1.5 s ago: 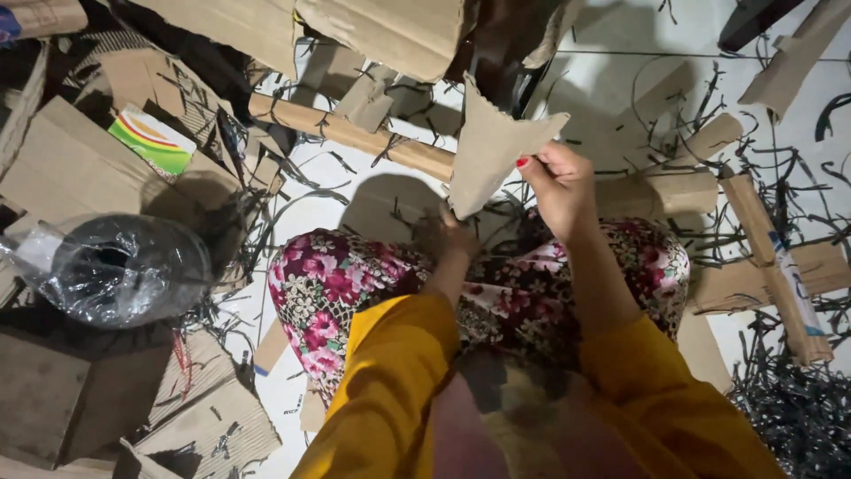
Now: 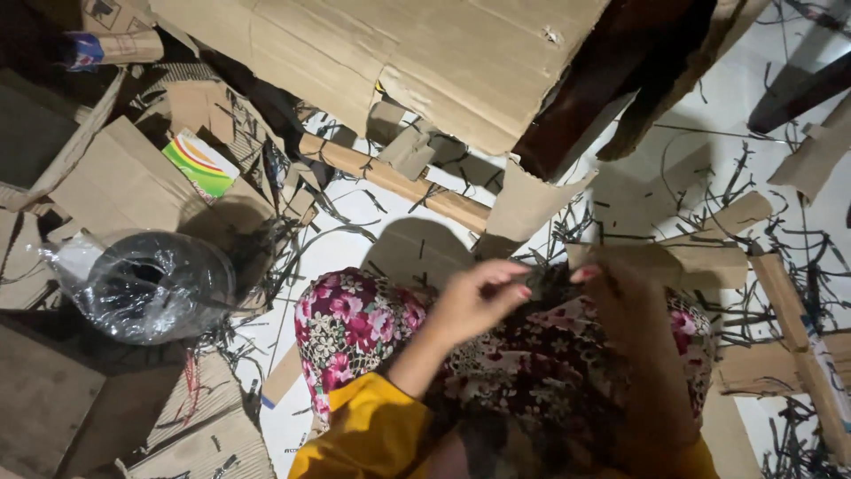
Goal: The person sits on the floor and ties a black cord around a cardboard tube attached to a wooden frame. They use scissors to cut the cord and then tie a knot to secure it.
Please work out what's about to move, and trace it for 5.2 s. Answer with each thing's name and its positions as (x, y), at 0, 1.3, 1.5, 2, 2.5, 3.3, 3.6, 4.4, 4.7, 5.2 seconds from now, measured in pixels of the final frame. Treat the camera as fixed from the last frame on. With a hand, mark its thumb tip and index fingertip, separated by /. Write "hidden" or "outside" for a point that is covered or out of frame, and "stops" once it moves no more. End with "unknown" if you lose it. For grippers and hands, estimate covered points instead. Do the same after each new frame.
black cord: (553, 273) (632, 224) (638, 198) (578, 176) (568, 178) (562, 204) (558, 227) (567, 199) (568, 217) (548, 230)
left hand: (526, 291)/(526, 268) (517, 224)/(524, 212) (512, 222)/(486, 200) (454, 200)/(446, 183) (461, 202)/(457, 178) (451, 207)/(449, 182) (460, 194)/(461, 172) (465, 189)/(458, 188) (479, 230)/(476, 228) (544, 250)/(547, 245)
right hand: (579, 276)/(582, 272) (658, 248)/(660, 247) (669, 229)/(675, 224) (605, 197)/(603, 168) (596, 179)/(590, 171) (556, 207)/(559, 201) (546, 212)/(549, 207) (574, 204)/(577, 194) (559, 260)/(571, 232) (545, 218)/(546, 210)

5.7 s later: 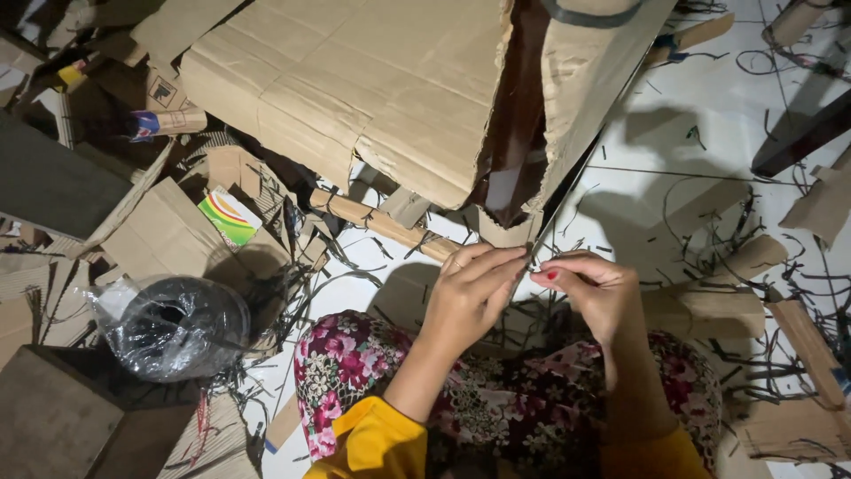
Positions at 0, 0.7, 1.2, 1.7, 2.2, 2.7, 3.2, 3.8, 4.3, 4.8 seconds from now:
black cord: (529, 266) (535, 270) (528, 257) (520, 254) (508, 254) (503, 259) (508, 264) (503, 262) (510, 261) (514, 251)
left hand: (515, 272)/(525, 266) (522, 262)/(532, 258) (517, 261)/(528, 263) (519, 250)/(507, 254) (508, 251)/(486, 252) (490, 263)/(477, 244) (508, 263)/(507, 257) (496, 271)/(494, 268) (484, 249)/(484, 256) (503, 270)/(506, 273)
right hand: (548, 274)/(544, 269) (552, 309)/(546, 285) (530, 255)/(529, 255) (517, 254)/(516, 260) (516, 255)/(514, 259) (517, 259)/(515, 265) (518, 266)/(517, 265) (523, 258)/(522, 261) (530, 248)/(530, 256) (528, 234)/(535, 234)

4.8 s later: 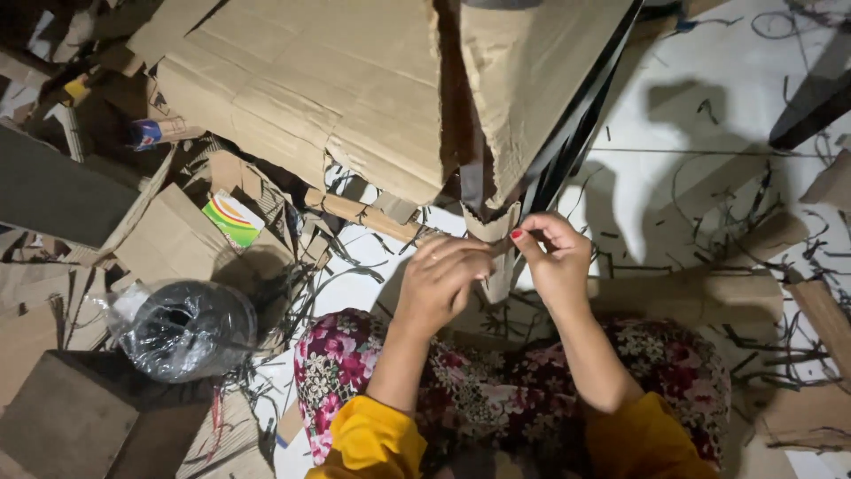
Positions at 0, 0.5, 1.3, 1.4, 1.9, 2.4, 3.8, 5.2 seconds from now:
black cord: (499, 247) (493, 257) (483, 255) (478, 253) (479, 249) (479, 254) (484, 257) (490, 244)
left hand: (485, 269)/(490, 270) (488, 261)/(493, 259) (484, 251)/(487, 256) (483, 249)/(484, 255) (486, 248)/(468, 241) (474, 261)/(469, 262) (462, 275)/(470, 277) (538, 423)/(529, 408)
right hand: (514, 229)/(521, 229) (495, 266)/(493, 269) (492, 264)/(505, 262) (488, 259)/(494, 259) (500, 252)/(483, 255) (504, 251)/(492, 253) (523, 283)/(534, 282) (548, 337)/(547, 340)

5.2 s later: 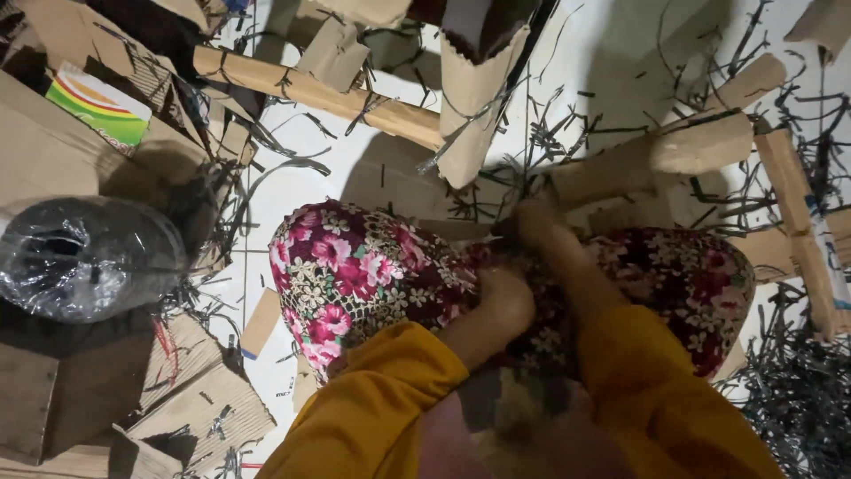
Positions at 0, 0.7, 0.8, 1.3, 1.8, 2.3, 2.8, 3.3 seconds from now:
black cord: (472, 110) (472, 110) (472, 110) (474, 121) (476, 132) (460, 130) stops
black-handled scissors: (513, 200) (578, 173) (605, 184) (578, 211) (550, 223) (523, 212) (510, 182) (529, 197)
left hand: (520, 303)/(507, 289) (542, 256)/(528, 261) (526, 211)/(501, 197) (485, 114)/(492, 99) (457, 125)/(459, 129) (445, 129)/(447, 135) (444, 134)/(445, 141) (447, 160)/(450, 164)
right hand: (520, 215)/(518, 219) (645, 221)/(674, 254) (653, 237)/(686, 266) (588, 251)/(570, 272) (563, 296)/(558, 282) (559, 293)/(553, 265) (552, 261)/(547, 229) (561, 238)/(554, 242)

